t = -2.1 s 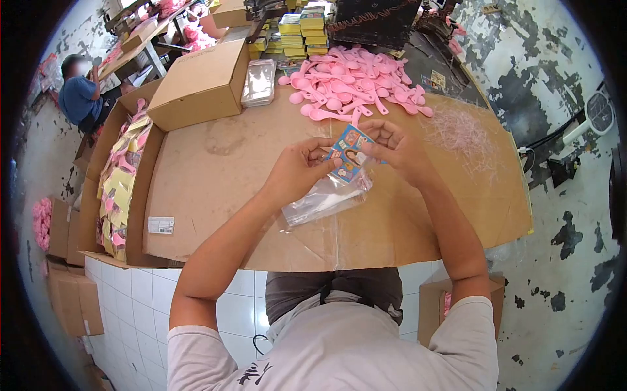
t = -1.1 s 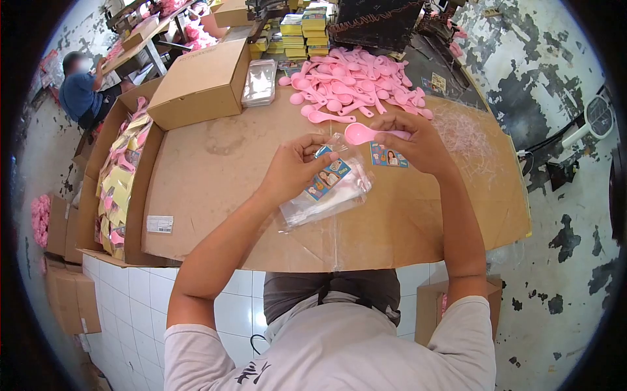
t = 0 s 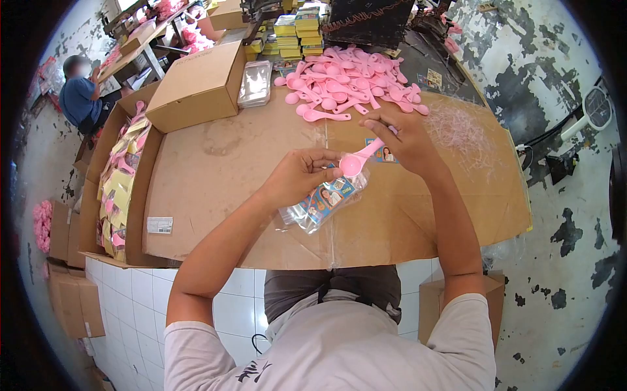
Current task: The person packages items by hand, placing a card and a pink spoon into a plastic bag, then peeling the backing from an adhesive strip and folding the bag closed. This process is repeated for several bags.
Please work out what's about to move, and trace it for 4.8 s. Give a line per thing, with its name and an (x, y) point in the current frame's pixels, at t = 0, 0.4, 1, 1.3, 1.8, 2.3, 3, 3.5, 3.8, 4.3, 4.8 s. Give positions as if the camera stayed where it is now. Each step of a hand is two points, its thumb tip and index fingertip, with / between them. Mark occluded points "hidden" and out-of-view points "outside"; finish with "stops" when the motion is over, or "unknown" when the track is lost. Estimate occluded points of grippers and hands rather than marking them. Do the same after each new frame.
blue and yellow picture card: (326, 198) (326, 201) (342, 194) (352, 190) (330, 206) (331, 199) (340, 188) (344, 184) (346, 186) (347, 188) (345, 182)
clear plastic bag: (325, 199) (331, 194) (344, 177) (347, 183) (333, 198) (332, 191) (340, 183) (344, 180) (346, 183) (347, 184) (345, 179)
pink plastic spoon: (363, 155) (336, 182) (352, 171) (351, 173) (345, 174) (340, 174) (340, 162) (347, 157) (349, 159) (349, 160) (345, 155)
left hand: (340, 171)/(347, 161) (342, 169)/(349, 160) (335, 159)/(343, 136) (347, 177)/(351, 148) (338, 171)/(340, 147) (340, 168)/(344, 148) (335, 154)/(339, 150) (333, 158)/(340, 151) (325, 163)/(338, 154) (334, 161)/(338, 156) (333, 158)/(335, 148)
right hand: (370, 125)/(367, 121) (347, 149)/(333, 126) (363, 153)/(357, 145) (362, 154)/(360, 142) (346, 154)/(347, 145) (419, 125)/(417, 129) (359, 162)/(353, 147) (362, 157)/(355, 152) (369, 163)/(360, 158) (364, 166)/(359, 160) (359, 171)/(350, 148)

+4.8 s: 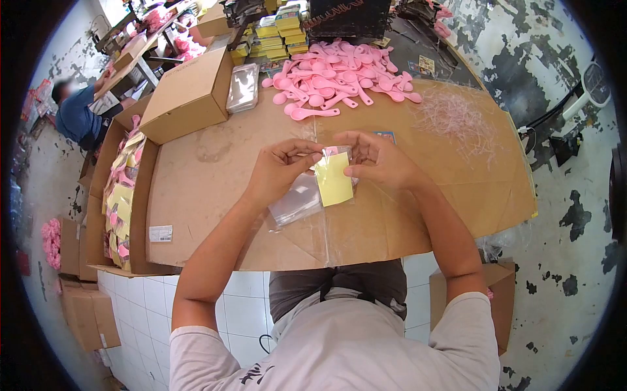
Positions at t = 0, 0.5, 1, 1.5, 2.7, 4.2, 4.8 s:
blue and yellow picture card: (333, 179) (266, 171) hidden hidden hidden hidden hidden
clear plastic bag: (333, 176) (266, 171) hidden hidden hidden hidden hidden
blue and yellow picture card: (384, 138) (375, 143) (378, 142) (352, 168) (320, 177) (318, 177) (317, 184)
clear plastic bag: hidden hidden hidden (306, 162) (320, 179) (318, 179) (316, 187)
left hand: (318, 156)/(320, 145) (239, 168)/(243, 163) (301, 164)/(298, 149) (311, 148)/(311, 142) (324, 158)/(326, 159) (324, 157)/(327, 158) (328, 160)/(334, 161)
right hand: (346, 167)/(336, 144) (372, 141)/(368, 125) (384, 141)/(384, 128) (357, 157)/(355, 153) (345, 147)/(338, 142) (393, 128)/(381, 117) (364, 146)/(361, 144)

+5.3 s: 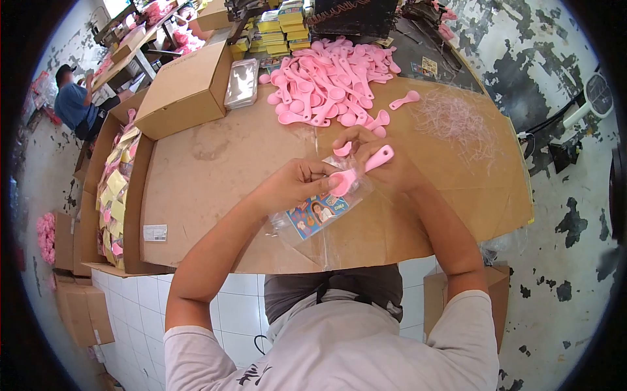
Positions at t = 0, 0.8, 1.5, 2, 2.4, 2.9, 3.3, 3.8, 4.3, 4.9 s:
blue and yellow picture card: (316, 212) (317, 213) (344, 185) (333, 199) (331, 205) (331, 191) (332, 185) (338, 179) stops
clear plastic bag: (319, 208) (320, 201) (338, 177) (333, 193) (332, 198) (331, 185) (332, 182) (338, 182) stops
pink plastic spoon: (361, 171) (313, 202) (338, 198) (328, 224) (318, 230) (331, 219) (332, 214) (339, 207) stops
left hand: (337, 181)/(342, 185) (336, 180)/(349, 178) (338, 184)/(347, 148) (331, 168)/(335, 144) (337, 177)/(338, 148) (324, 156)/(330, 143) (322, 152)/(326, 144) (322, 157)/(327, 149) (317, 154)/(327, 153) (321, 160)/(328, 147)
right hand: (353, 175)/(357, 174) (379, 168)/(335, 141) (361, 151)/(360, 143) (341, 156)/(339, 143) (356, 133)/(354, 123) (472, 116)/(473, 100) (342, 162)/(335, 149) (352, 153)/(346, 148) (361, 159)/(354, 158) (353, 174)/(344, 150)

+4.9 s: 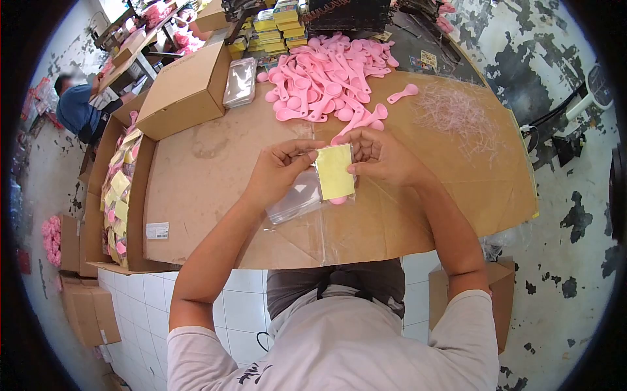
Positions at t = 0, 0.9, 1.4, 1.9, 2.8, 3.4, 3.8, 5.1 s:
stack of picture cards: hidden (267, 62) (267, 62) (277, 57) (276, 52) (277, 101) (257, 135) (376, 151)
left hand: (316, 155)/(323, 142) (212, 138)/(217, 126) (267, 64)/(261, 53) (277, 66)/(271, 58) (276, 67)/(269, 53) (269, 111)/(264, 96) (260, 160)/(245, 126) (363, 166)/(367, 133)
right hand: (348, 168)/(339, 144) (375, 134)/(368, 117) (367, 138)/(364, 115) (367, 138)/(364, 114) (366, 139)/(363, 115) (362, 139)/(363, 116) (359, 141)/(362, 117) (385, 162)/(379, 140)

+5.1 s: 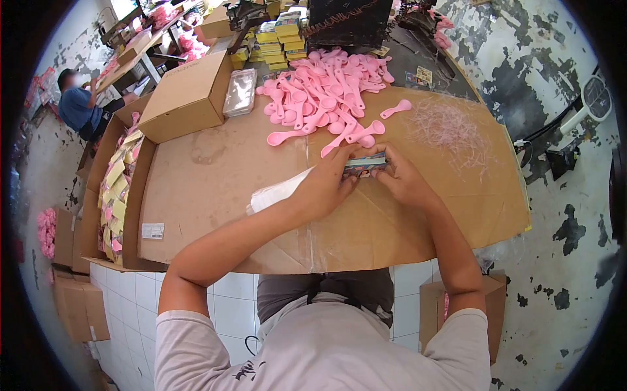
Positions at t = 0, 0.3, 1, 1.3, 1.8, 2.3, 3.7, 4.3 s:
stack of picture cards: (364, 164) (366, 166) (383, 164) (384, 159) stops
blue and yellow picture card: hidden hidden (386, 162) (366, 159) (343, 143) (317, 172) (307, 192) (310, 196)
clear plastic bag: hidden hidden (303, 187) (296, 173) (297, 178) (307, 187) stops
pink plastic spoon: hidden hidden (363, 131) (363, 131) (363, 131) (363, 131) (327, 147) (299, 193)
left hand: (353, 178)/(357, 147) (357, 176)/(360, 139) (301, 178)/(299, 172) (298, 163)/(301, 156) (308, 168)/(307, 154) (312, 172)/(315, 158) stops
right hand: (375, 175)/(369, 154) (377, 169)/(373, 151) (395, 155)/(396, 146) (376, 155)/(373, 146) (352, 140)/(348, 129) (328, 164)/(324, 151) (346, 135)/(346, 112) (330, 158)/(322, 139)

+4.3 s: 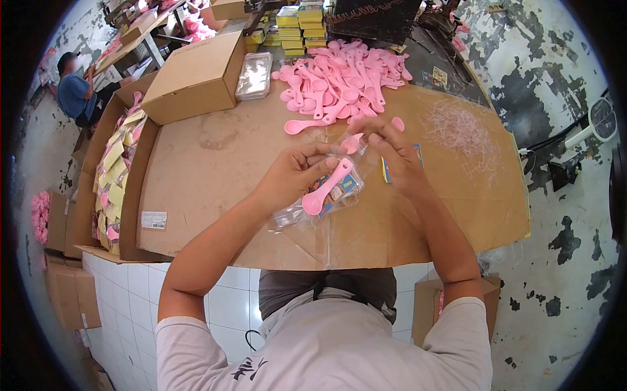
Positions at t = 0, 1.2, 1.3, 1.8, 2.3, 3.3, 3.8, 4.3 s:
blue and yellow picture card: (335, 191) (335, 203) (334, 205) (336, 202) (340, 190) (348, 186) (344, 178) hidden
clear plastic bag: (330, 186) (335, 198) (334, 199) (336, 195) (340, 186) (347, 188) (344, 182) (110, 139)
pink plastic spoon: (327, 188) (326, 229) (323, 232) (331, 233) (342, 216) (348, 214) (347, 209) hidden
left hand: (336, 163)/(345, 154) (334, 171)/(335, 152) (335, 174)/(337, 153) (334, 166)/(341, 144) (330, 153)/(335, 137) (333, 162)/(344, 152) (330, 173)/(335, 162) (210, 134)/(219, 119)
right hand: (360, 152)/(354, 132) (346, 160)/(344, 152) (347, 156)/(345, 148) (471, 128)/(472, 115) (354, 174)/(349, 156) (367, 164)/(361, 158) (365, 172)/(357, 151) (403, 156)/(403, 142)

